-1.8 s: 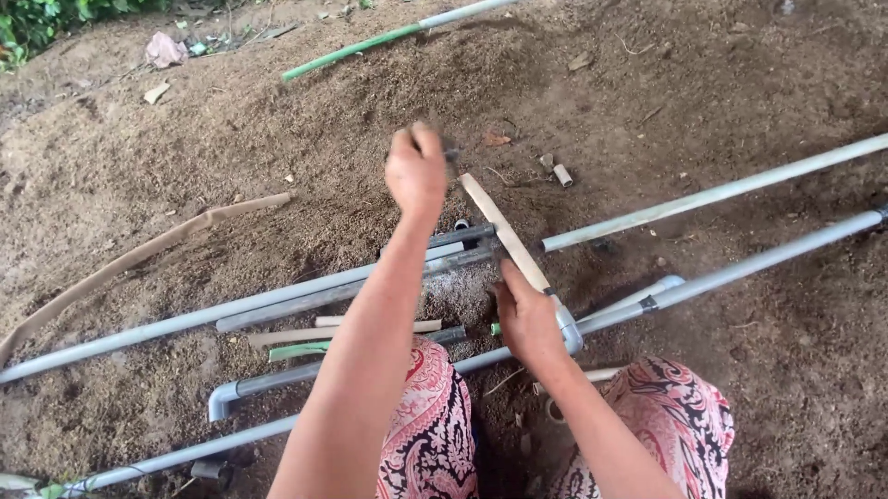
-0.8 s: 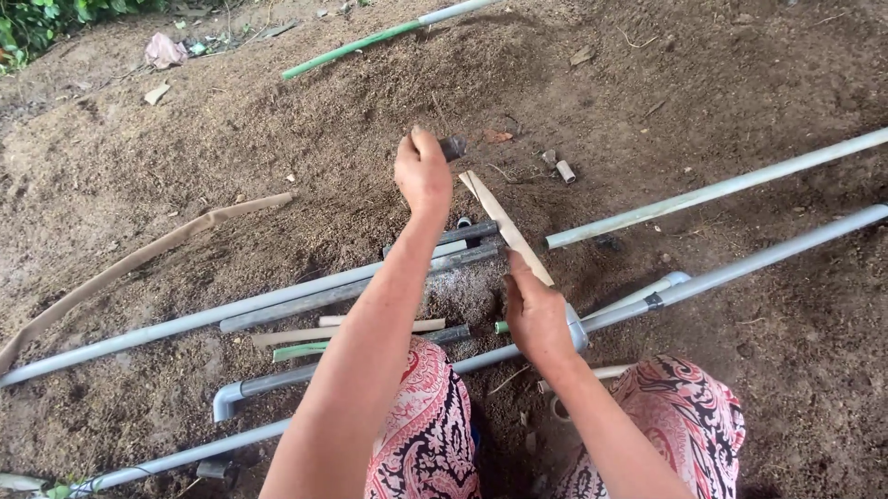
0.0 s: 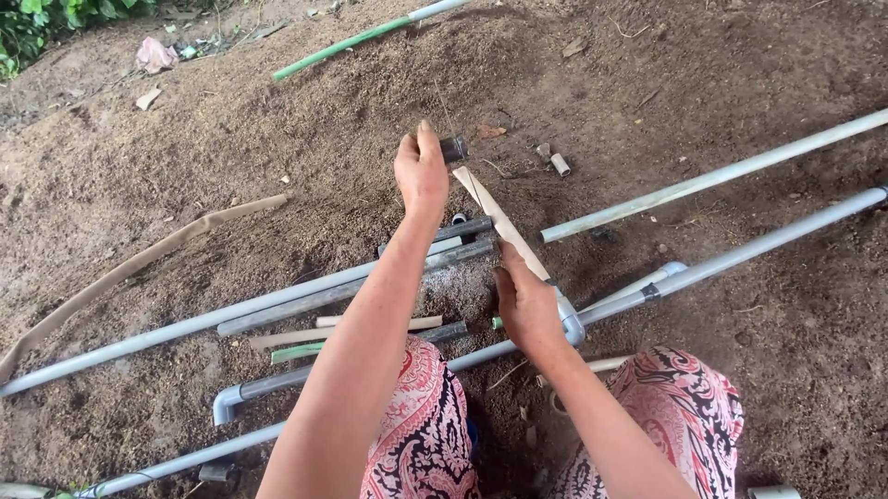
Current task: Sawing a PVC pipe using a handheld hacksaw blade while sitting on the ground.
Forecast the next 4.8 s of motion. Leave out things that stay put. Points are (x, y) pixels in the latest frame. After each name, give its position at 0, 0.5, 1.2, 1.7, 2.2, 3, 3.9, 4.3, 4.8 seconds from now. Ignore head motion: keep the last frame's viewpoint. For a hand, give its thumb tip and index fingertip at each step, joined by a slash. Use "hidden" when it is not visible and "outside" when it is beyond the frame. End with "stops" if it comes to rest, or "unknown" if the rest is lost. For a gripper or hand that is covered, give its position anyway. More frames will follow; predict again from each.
short dark gray PVC pipe piece: (451, 150) (477, 155) (493, 167) (471, 159) (443, 149) (452, 156) (455, 165) (451, 159) (507, 172)
hacksaw blade: (469, 175) (488, 166) (499, 158) (478, 156) (465, 180) (470, 185) (476, 197) (470, 189) (514, 154)
left hand: (428, 121)/(443, 145) (462, 128)/(467, 152) (478, 137)/(479, 160) (448, 131)/(457, 154) (419, 130)/(435, 143) (430, 134)/(442, 154) (435, 154)/(447, 167) (428, 147)/(439, 156) (499, 144)/(502, 163)
right hand: (494, 273)/(497, 242) (505, 272)/(508, 252) (515, 261)/(508, 242) (495, 262)/(495, 239) (498, 277)/(499, 258) (501, 284)/(500, 263) (506, 280)/(502, 258) (503, 287)/(500, 262) (533, 256)/(537, 234)

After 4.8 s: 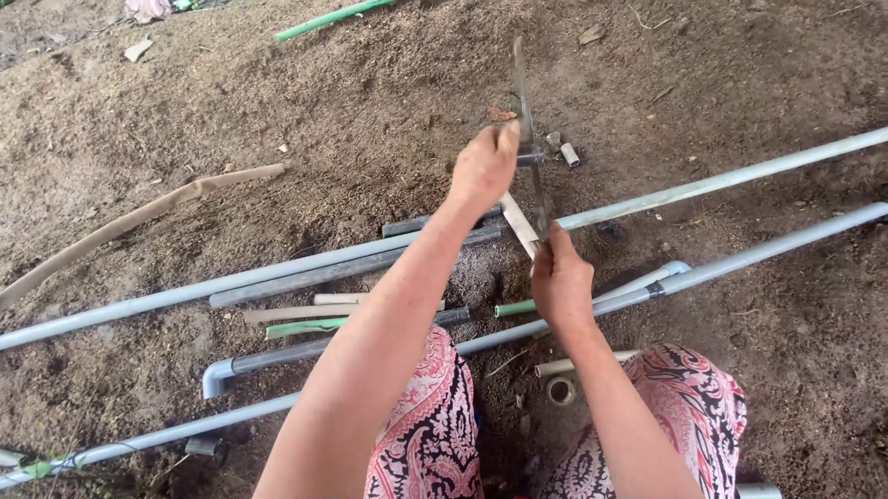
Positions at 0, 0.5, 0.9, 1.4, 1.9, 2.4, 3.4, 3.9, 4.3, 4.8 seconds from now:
short dark gray PVC pipe piece: (522, 157) (467, 139) (501, 155) (467, 135) (462, 131) (469, 135) (501, 143) (490, 131) (511, 150) (479, 143)
hacksaw blade: (530, 139) (481, 167) (511, 147) (483, 164) (481, 167) (487, 178) (507, 139) (497, 175) (519, 165) (491, 172)
left hand: (517, 127)/(516, 147) (450, 114)/(457, 135) (486, 128)/(492, 147) (443, 110)/(454, 126) (427, 103)/(444, 120) (443, 106)/(464, 125) (484, 108)/(490, 137) (465, 100)/(483, 122) (495, 120)/(509, 138) (462, 118)/(467, 141)
right hand: (540, 245)/(546, 223) (510, 270)/(508, 251) (517, 257)/(517, 235) (513, 267)/(512, 244) (506, 273)/(504, 253) (508, 274)/(507, 247) (520, 255)/(522, 233) (508, 260)/(510, 240) (519, 253)/(521, 230) (511, 277)/(510, 252)

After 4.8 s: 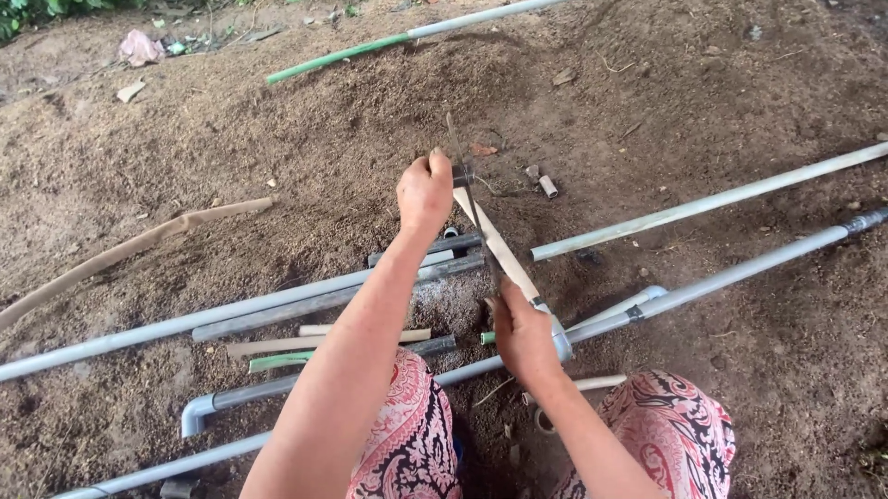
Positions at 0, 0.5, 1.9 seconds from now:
short dark gray PVC pipe piece: (458, 176) (480, 188) (496, 207)
hacksaw blade: (470, 202) (485, 178) (497, 190)
left hand: (441, 153)/(447, 174) (462, 161)/(470, 184) (498, 183)/(481, 206)
right hand: (493, 302)/(491, 278) (505, 286)/(506, 264) (505, 283)/(514, 262)

